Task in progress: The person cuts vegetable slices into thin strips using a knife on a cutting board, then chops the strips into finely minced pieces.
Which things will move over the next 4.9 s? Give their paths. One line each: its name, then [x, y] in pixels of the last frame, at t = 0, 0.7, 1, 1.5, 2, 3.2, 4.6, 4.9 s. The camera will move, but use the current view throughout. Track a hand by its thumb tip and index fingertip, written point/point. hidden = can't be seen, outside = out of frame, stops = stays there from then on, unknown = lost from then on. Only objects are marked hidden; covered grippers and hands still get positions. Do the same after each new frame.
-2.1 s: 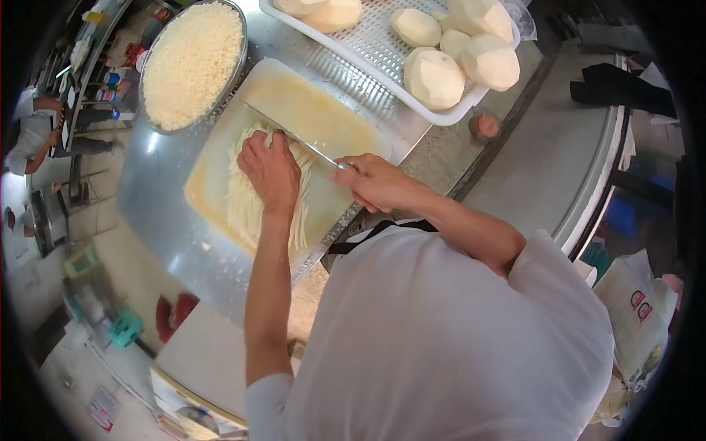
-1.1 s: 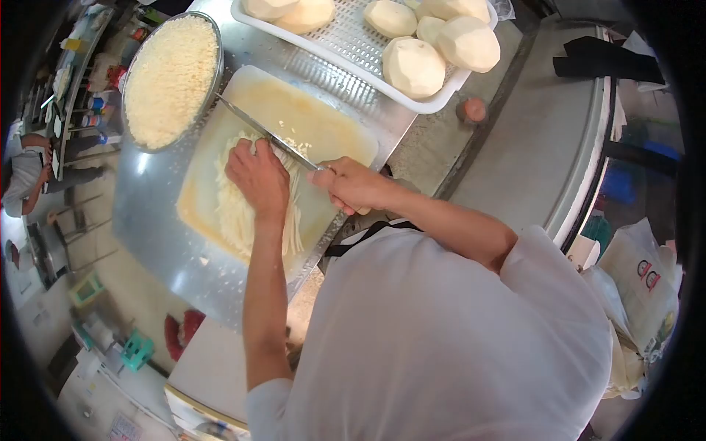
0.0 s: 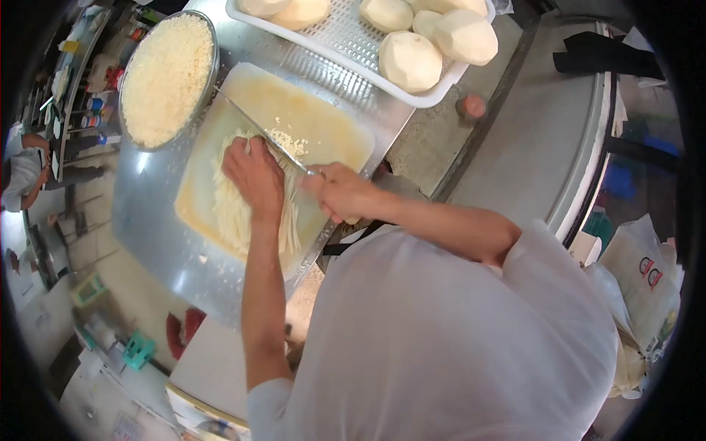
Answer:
steel cleaver: [271, 140] [277, 141] [278, 144] [274, 144] [271, 142] [269, 143] [282, 154] [273, 148]
left hand: [263, 154]/[260, 144] [229, 143]/[220, 131] [233, 148]/[234, 137] [244, 145]/[241, 139] [243, 146]/[241, 139] [253, 149]/[248, 144] [269, 167]/[261, 155] [268, 164]/[265, 157]
right hand: [299, 181]/[306, 186] [305, 175]/[310, 177] [319, 175]/[324, 166] [310, 169]/[328, 181] [309, 165]/[320, 172] [310, 167]/[327, 177] [317, 195]/[338, 214] [307, 189]/[328, 210]

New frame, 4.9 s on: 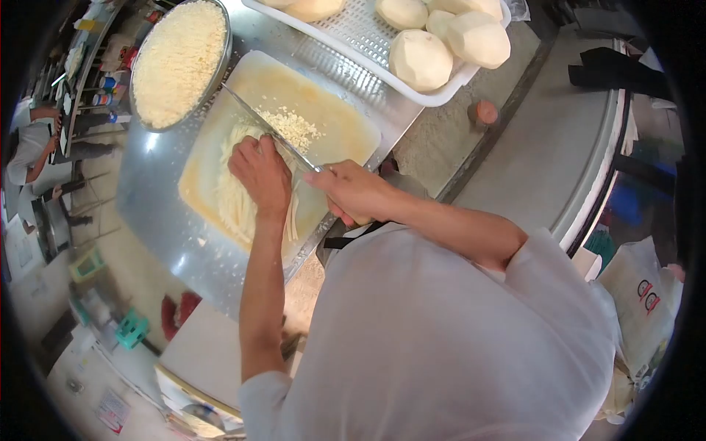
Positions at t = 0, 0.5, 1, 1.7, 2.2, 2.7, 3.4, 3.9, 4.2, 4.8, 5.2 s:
left hand: [272, 152]/[270, 145] [271, 153]/[270, 144] [272, 152]/[271, 143] [270, 151]/[270, 140] [267, 150]/[268, 142] [264, 147]/[263, 139] [228, 133]/[227, 128] [247, 140]/[247, 133] stops
right hand: [308, 179]/[327, 201] [302, 178]/[310, 195] [296, 180]/[308, 204] [296, 186]/[306, 211] [305, 173]/[325, 195] [299, 171]/[324, 197] [302, 166]/[328, 187] [315, 171]/[342, 188] [308, 166]/[341, 186] [301, 165]/[327, 179] [303, 161]/[336, 169]

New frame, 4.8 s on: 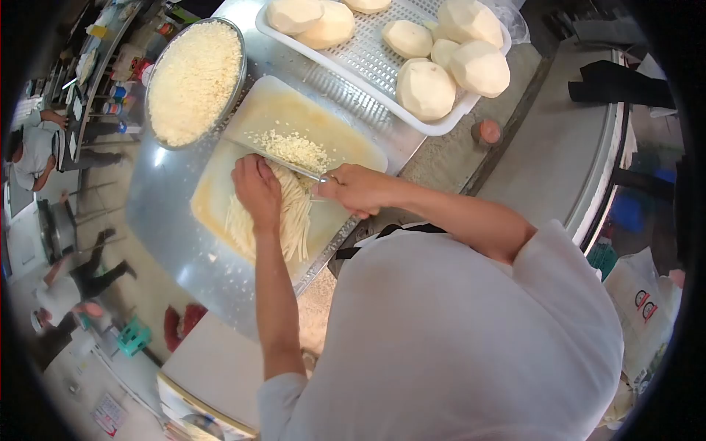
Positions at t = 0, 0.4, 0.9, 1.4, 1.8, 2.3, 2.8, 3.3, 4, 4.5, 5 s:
steel cleaver: [284, 163] [279, 162] [279, 161] [276, 162] [283, 164] [281, 168] [284, 171] [291, 180] [290, 176] [291, 177] [291, 185]
left hand: [261, 164]/[261, 159] [258, 164]/[259, 161] [256, 167]/[255, 163] [257, 167]/[256, 164] [268, 167]/[262, 161] [268, 169]/[262, 161] [284, 181]/[280, 174] stops
right hand: [314, 190]/[337, 203] [316, 187]/[346, 195] [311, 181]/[345, 191] [311, 179]/[341, 186] [316, 190]/[330, 201] [311, 197]/[333, 209] [312, 209]/[316, 198] [316, 220]/[325, 238] [312, 221]/[310, 219] [313, 219]/[313, 214] [311, 230]/[312, 227]

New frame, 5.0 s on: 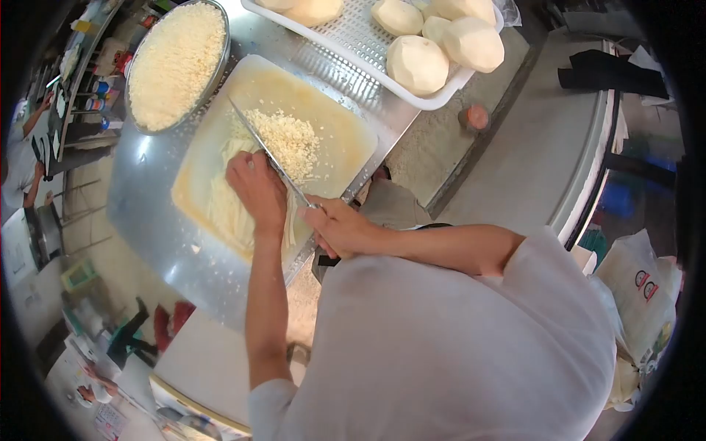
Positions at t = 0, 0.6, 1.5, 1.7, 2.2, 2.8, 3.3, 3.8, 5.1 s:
steel cleaver: [276, 164] [262, 149] [258, 148] [250, 151] [245, 147] [244, 149] [250, 148] [254, 154] [262, 151]
left hand: [267, 166]/[263, 154] [249, 152]/[245, 146] [225, 149]/[228, 145] [232, 152]/[232, 146] [233, 154]/[233, 149] [235, 156]/[234, 153] [245, 157]/[240, 152] [243, 157]/[239, 148] [280, 187]/[256, 171]
right hand: [299, 212]/[300, 210] [292, 180]/[301, 177] [296, 174]/[305, 165] [288, 177]/[297, 176] [279, 169]/[298, 177] [283, 167]/[312, 174] [283, 173]/[299, 182] [289, 181]/[309, 194] [294, 183]/[312, 202]

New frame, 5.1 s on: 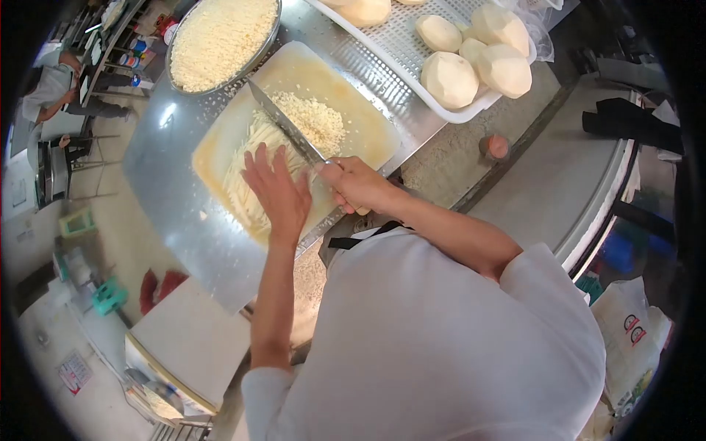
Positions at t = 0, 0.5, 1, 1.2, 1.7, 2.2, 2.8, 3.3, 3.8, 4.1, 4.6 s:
steel cleaver: [291, 130] [298, 147] [294, 139] [296, 149] [298, 156] [294, 140] [289, 139] [287, 136] [279, 127] stops
left hand: [301, 169]/[281, 148] [290, 157]/[286, 147] [290, 158]/[289, 149] [290, 158]/[289, 148] [287, 159]/[288, 148] [286, 155]/[287, 146] [266, 141]/[263, 133] [254, 130]/[254, 123] [260, 130]/[260, 125] [258, 131]/[258, 127] [256, 134]/[256, 131]
right hand: [316, 165]/[328, 187] [329, 197]/[328, 195] [316, 185]/[317, 182] [319, 195]/[320, 184] [318, 201]/[318, 193] [314, 179]/[319, 199] [310, 176]/[314, 180] [316, 171]/[329, 177] [303, 155]/[320, 168] [309, 152]/[328, 164] [308, 147]/[330, 156]

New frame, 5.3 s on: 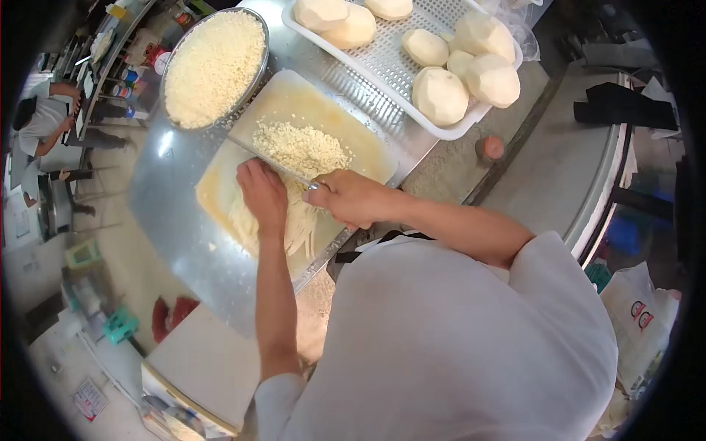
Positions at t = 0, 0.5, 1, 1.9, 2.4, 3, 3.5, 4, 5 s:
steel cleaver: [278, 166] [277, 170] [279, 173] [267, 171] [271, 170] [281, 177] stops
left hand: [267, 170]/[264, 164] [251, 170]/[248, 163] [249, 174]/[252, 169] [258, 174]/[258, 171] [257, 177]/[256, 174] [281, 181]/[277, 176] [281, 181]/[279, 178] [279, 185]/[277, 178] [235, 177]/[235, 172]
right hand: [309, 195]/[328, 208] [301, 198]/[314, 209] [305, 192]/[334, 204] [297, 188]/[326, 196] [305, 194]/[329, 199] [312, 209]/[320, 213] [310, 212]/[325, 223] [310, 217]/[316, 211] [320, 208]/[327, 195]

